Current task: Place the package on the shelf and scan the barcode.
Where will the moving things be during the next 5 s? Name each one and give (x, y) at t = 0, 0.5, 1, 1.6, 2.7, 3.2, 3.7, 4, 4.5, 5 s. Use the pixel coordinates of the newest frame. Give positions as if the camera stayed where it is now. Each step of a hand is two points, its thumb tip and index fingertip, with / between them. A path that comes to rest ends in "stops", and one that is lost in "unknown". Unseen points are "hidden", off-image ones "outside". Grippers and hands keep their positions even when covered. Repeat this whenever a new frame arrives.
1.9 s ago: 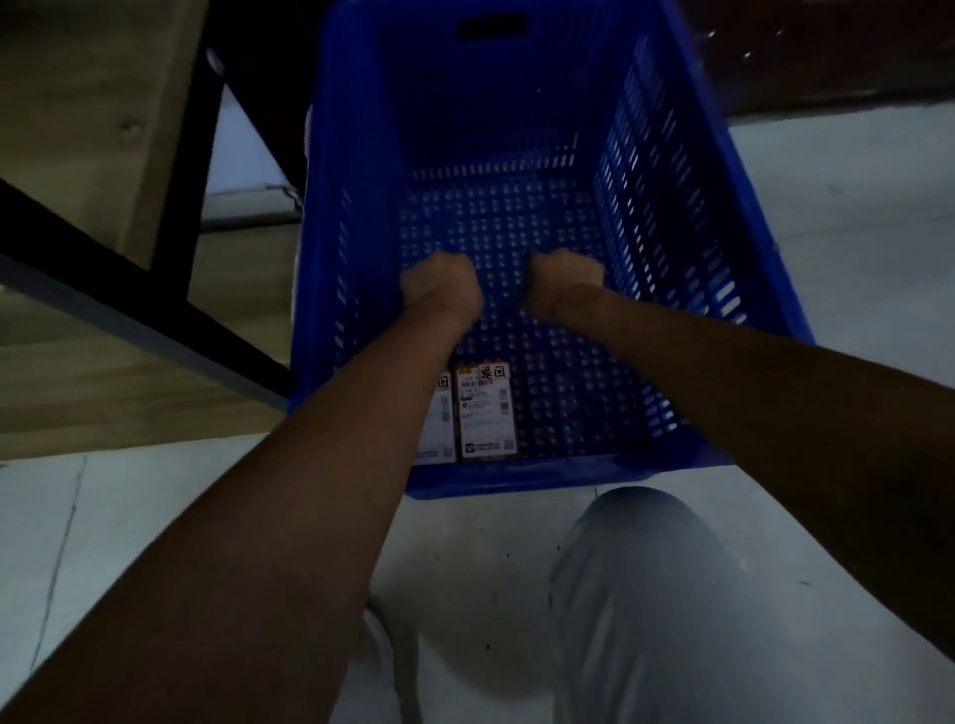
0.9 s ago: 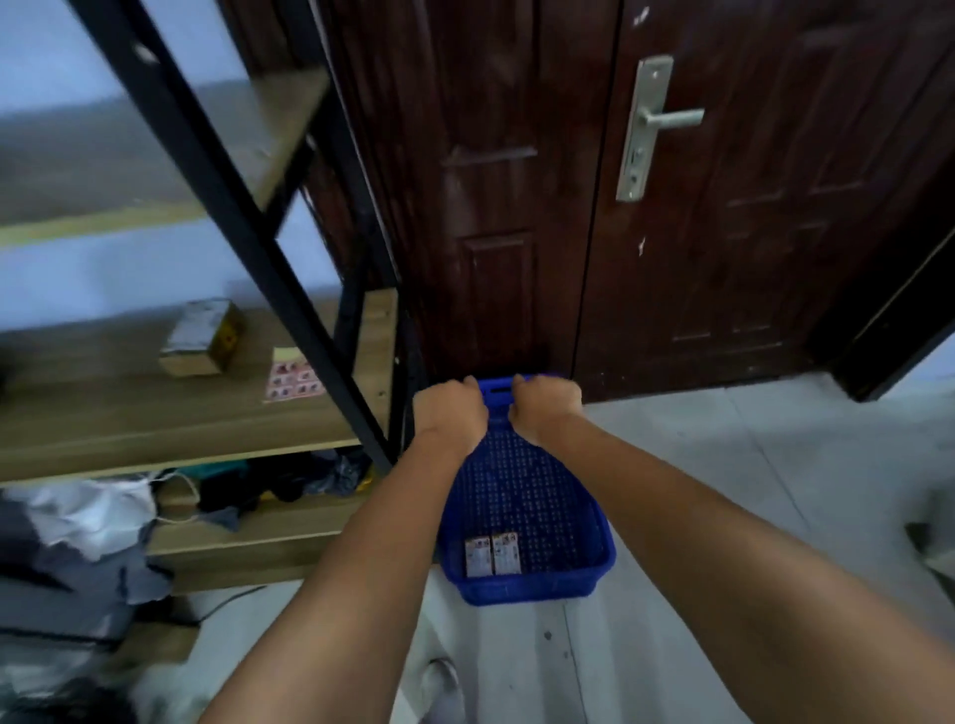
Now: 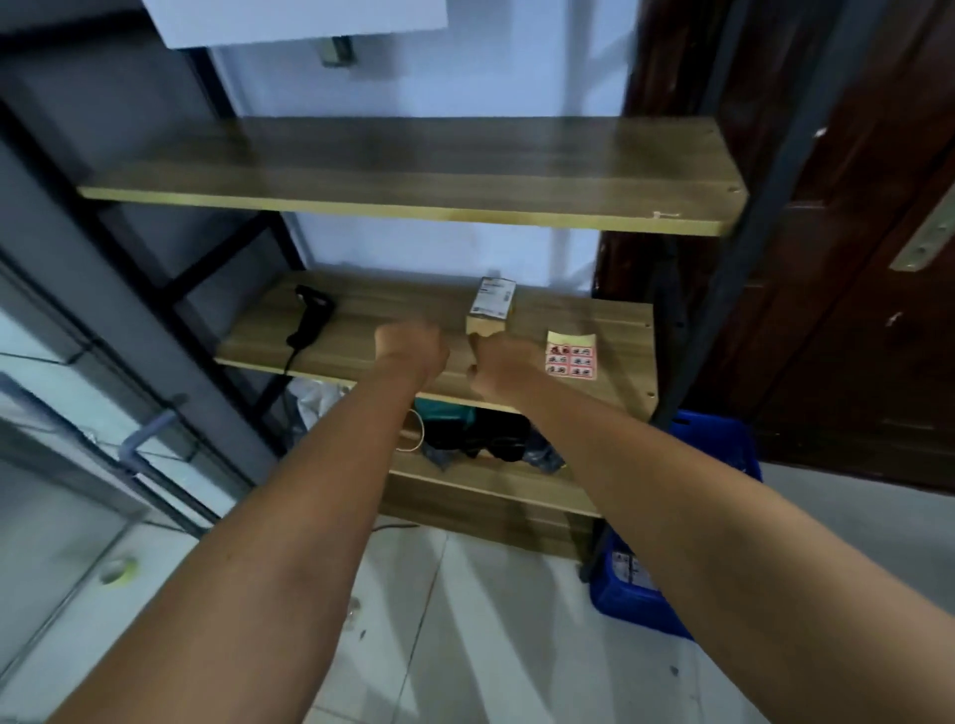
small cardboard package with white label: (491, 306) (491, 306) (491, 306) (494, 302) (412, 297) (304, 306) (254, 323) (250, 314) (290, 320) (379, 319)
black handheld barcode scanner: (310, 316) (310, 316) (310, 316) (310, 316) (310, 316) (310, 316) (316, 315) (314, 317) (349, 306) (373, 300)
left hand: (437, 340)/(428, 337) (409, 331)/(404, 325) (454, 327)/(450, 325) (471, 311)/(467, 311) (411, 309)/(410, 313) (299, 319)/(301, 319) (247, 332)/(249, 334) (244, 327)/(245, 325) (283, 328)/(289, 331) (374, 335)/(380, 330)
right hand: (477, 365)/(476, 342) (445, 334)/(453, 320) (489, 333)/(501, 319) (498, 311)/(502, 312) (422, 308)/(421, 313) (345, 319)/(342, 327) (297, 323)/(329, 318) (299, 331)/(314, 323) (330, 316)/(337, 310) (347, 309)/(356, 312)

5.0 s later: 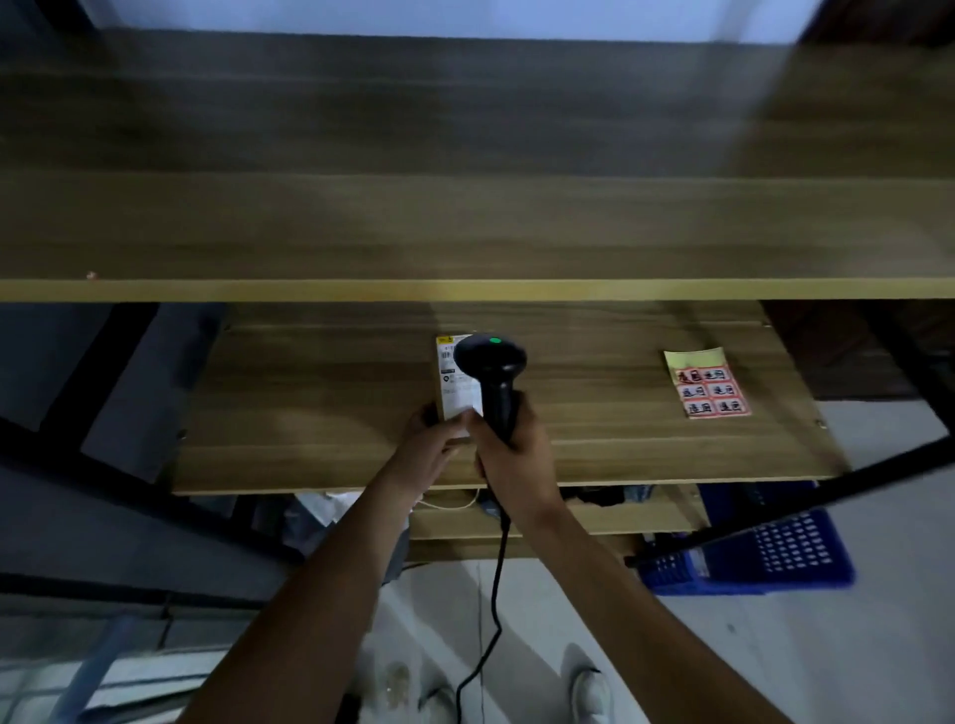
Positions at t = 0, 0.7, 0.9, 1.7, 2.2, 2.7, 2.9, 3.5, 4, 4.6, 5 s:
small cardboard package with white label: (457, 385) (483, 395) (483, 395) (468, 391) (252, 403) (217, 422) (228, 421) (257, 403) (443, 366) (554, 387) (555, 387)
black handheld barcode scanner: (497, 385) (508, 412) (509, 412) (502, 404) (386, 376) (317, 366) (323, 368) (333, 367) (329, 376) stops
left hand: (469, 420)/(470, 407) (495, 426)/(476, 442) (490, 434)/(477, 443) (476, 420)/(468, 417) (269, 428)/(266, 422) (234, 450)/(232, 437) (241, 449)/(239, 435) (269, 433)/(272, 422) (453, 394)/(452, 381) (557, 402)/(544, 412) (555, 403)/(540, 411)
right hand: (466, 414)/(481, 414) (482, 439)/(497, 439) (483, 440)/(497, 439) (476, 425)/(488, 419) (372, 387)/(375, 388) (306, 377)/(314, 373) (316, 379)/(325, 373) (326, 372)/(351, 364) (461, 380)/(465, 367) (565, 398)/(567, 385) (573, 397)/(568, 381)

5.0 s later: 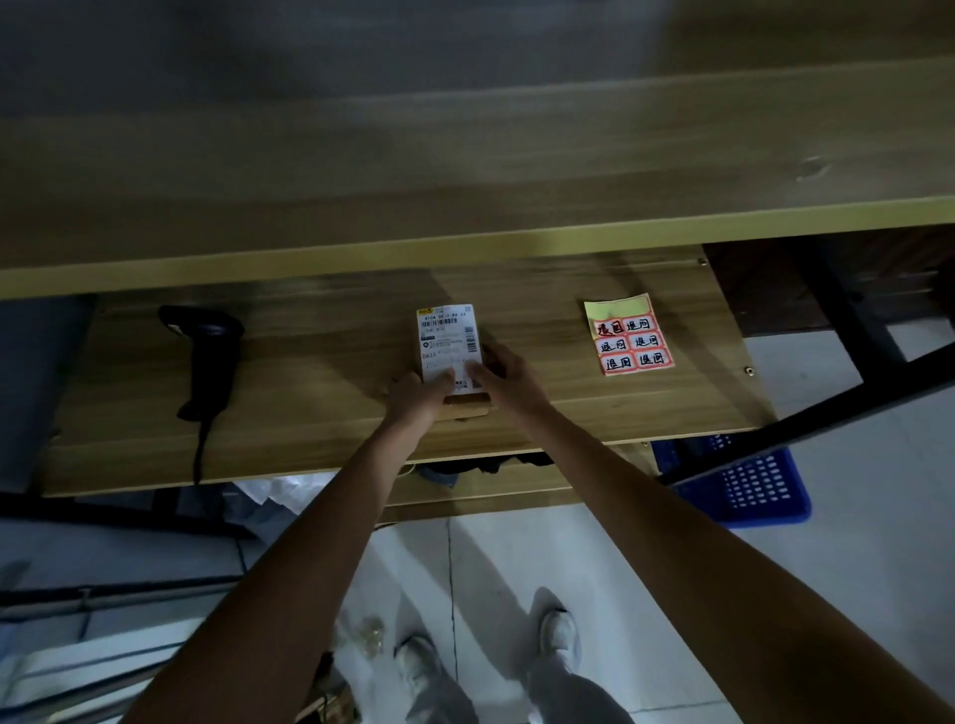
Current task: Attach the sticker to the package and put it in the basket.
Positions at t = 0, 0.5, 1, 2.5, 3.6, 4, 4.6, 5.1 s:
yellow sheet of red stickers: (628, 334) (621, 334) (608, 350) (605, 372) (613, 315) stops
red and white sticker: (609, 328) (609, 328) (594, 342) (580, 361) (543, 383) (525, 372) (474, 365) (461, 320)
left hand: (452, 371)/(443, 379) (596, 360)/(577, 346) (596, 346)/(565, 340) (587, 358)/(595, 371) (546, 372)/(548, 382) (536, 363)/(527, 379) (461, 362)/(456, 362) (438, 311)/(435, 320)
right hand: (467, 363)/(468, 345) (636, 344)/(641, 324) (619, 394)/(621, 363) (614, 359)/(617, 356) (624, 307)/(635, 298) (551, 370)/(550, 376) (479, 368)/(482, 368) (465, 323)/(468, 324)

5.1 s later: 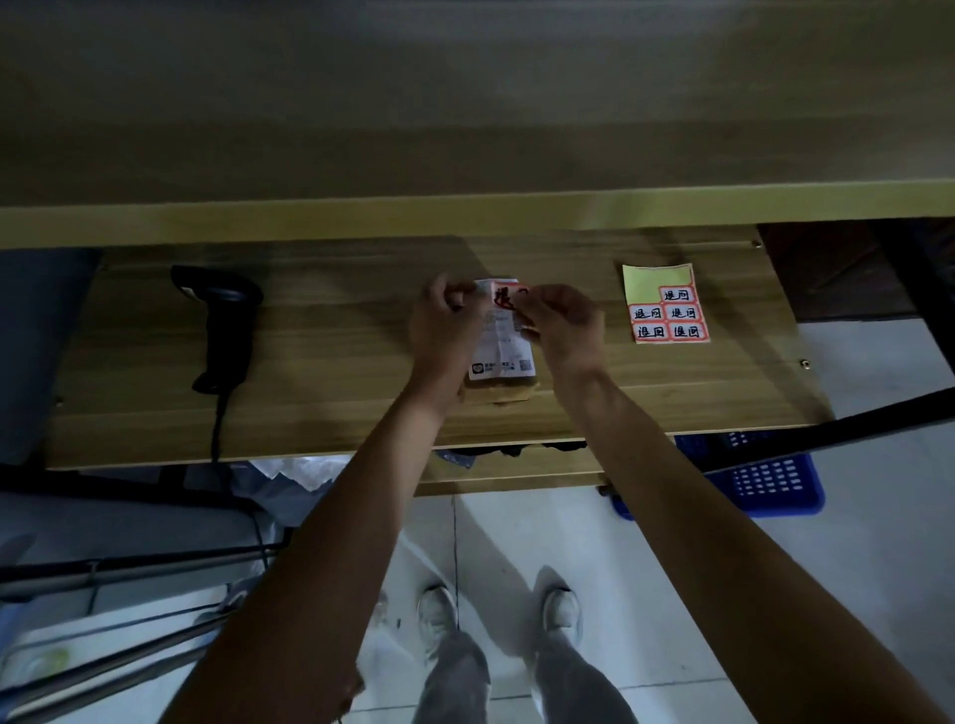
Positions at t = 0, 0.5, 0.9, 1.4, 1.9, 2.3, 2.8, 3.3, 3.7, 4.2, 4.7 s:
small cardboard package with white label: (501, 337) (501, 337) (501, 337) (501, 337) (501, 337) (503, 344) (456, 395) stops
red and white sticker: (506, 297) (511, 281) (510, 288) (509, 289) (508, 292) (505, 293) (471, 340) stops
left hand: (487, 287)/(481, 297) (490, 265)/(488, 271) (482, 271)/(473, 273) (479, 272)/(472, 275) (481, 275)/(472, 279) (482, 291)/(448, 276) (457, 331)/(421, 334) (446, 337)/(436, 341) (462, 330)/(436, 334) (452, 327)/(439, 339) (449, 331)/(437, 341)
right hand: (514, 301)/(520, 302) (529, 279)/(525, 280) (525, 286)/(526, 286) (525, 285)/(530, 283) (523, 286)/(528, 287) (514, 286)/(518, 292) (462, 334)/(477, 354) (474, 331)/(479, 352) (476, 331)/(482, 346) (460, 328)/(468, 350) (480, 328)/(475, 350)

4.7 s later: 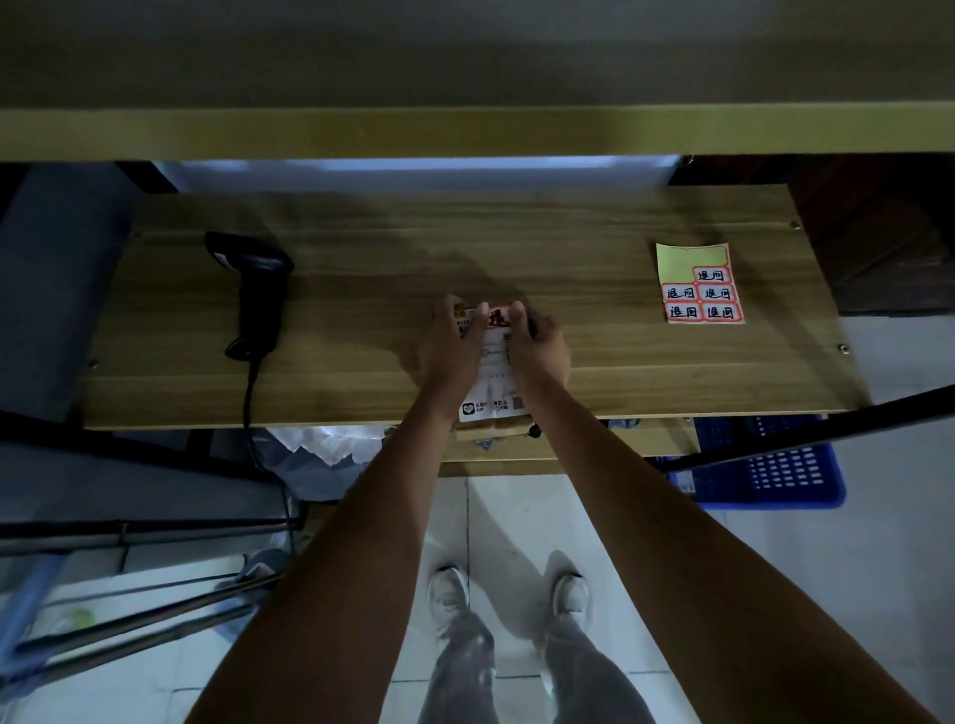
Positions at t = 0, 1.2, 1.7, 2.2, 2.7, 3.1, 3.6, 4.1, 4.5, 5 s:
small cardboard package with white label: (491, 369) (492, 366) (493, 367) (494, 368) (492, 369) (489, 369) (491, 368) (493, 367) (586, 400) (789, 543)
red and white sticker: (501, 316) (505, 316) (500, 316) (499, 317) (498, 317) (502, 316) (503, 316) (512, 317) (610, 342) (828, 491)
left hand: (484, 302)/(471, 312) (493, 300)/(464, 306) (479, 301)/(460, 305) (476, 298)/(465, 309) (476, 298)/(466, 310) (474, 302)/(459, 306) (474, 300)/(458, 303) (495, 338)/(471, 322) (593, 372)/(558, 342) (795, 524)/(751, 469)
right hand: (515, 300)/(507, 324) (519, 300)/(510, 325) (517, 298)/(511, 325) (513, 300)/(507, 333) (514, 301)/(505, 335) (502, 319)/(513, 315) (508, 323)/(516, 363) (524, 316)/(516, 331) (607, 360)/(610, 348) (833, 514)/(827, 497)

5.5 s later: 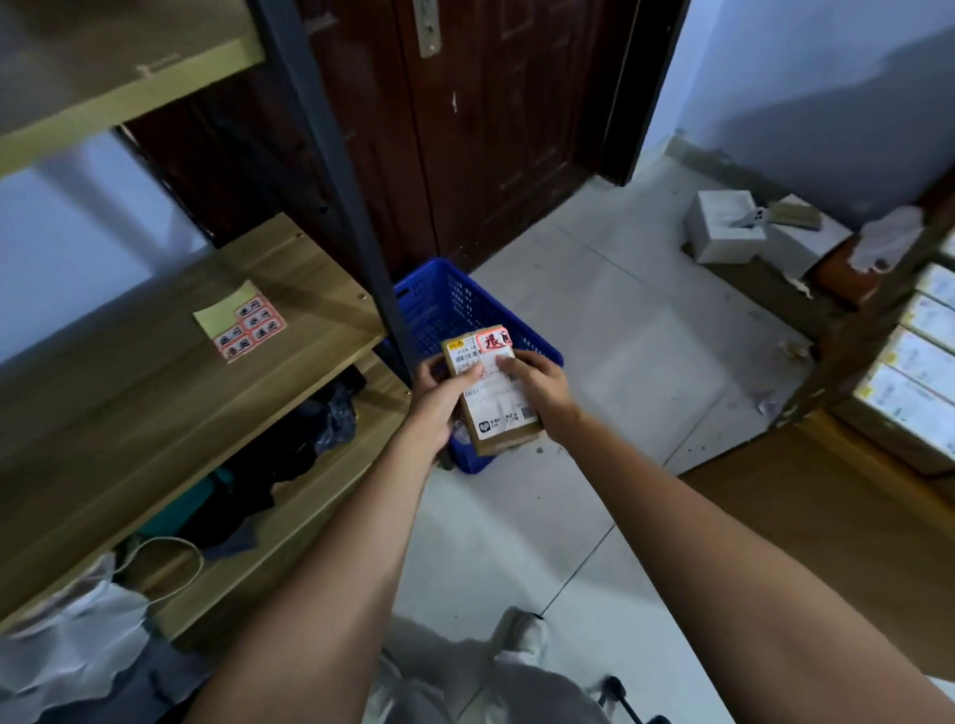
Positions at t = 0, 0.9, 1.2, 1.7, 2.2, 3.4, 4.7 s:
small cardboard package with white label: (492, 388) (489, 292) (478, 292) (482, 322) (484, 353) (498, 393) (501, 405)
red and white sticker: (492, 339) (489, 257) (473, 263) (474, 298) (478, 333) (490, 378) (496, 391)
left hand: (485, 372)/(454, 359) (482, 290)/(475, 297) (470, 290)/(462, 302) (470, 327)/(472, 330) (474, 355)/(475, 356) (485, 394)/(485, 398) (473, 391)/(470, 393)
right hand: (498, 359)/(505, 354) (500, 286)/(504, 284) (488, 288)/(489, 287) (487, 320)/(488, 317) (488, 351)/(488, 347) (502, 391)/(500, 390) (495, 380)/(496, 374)

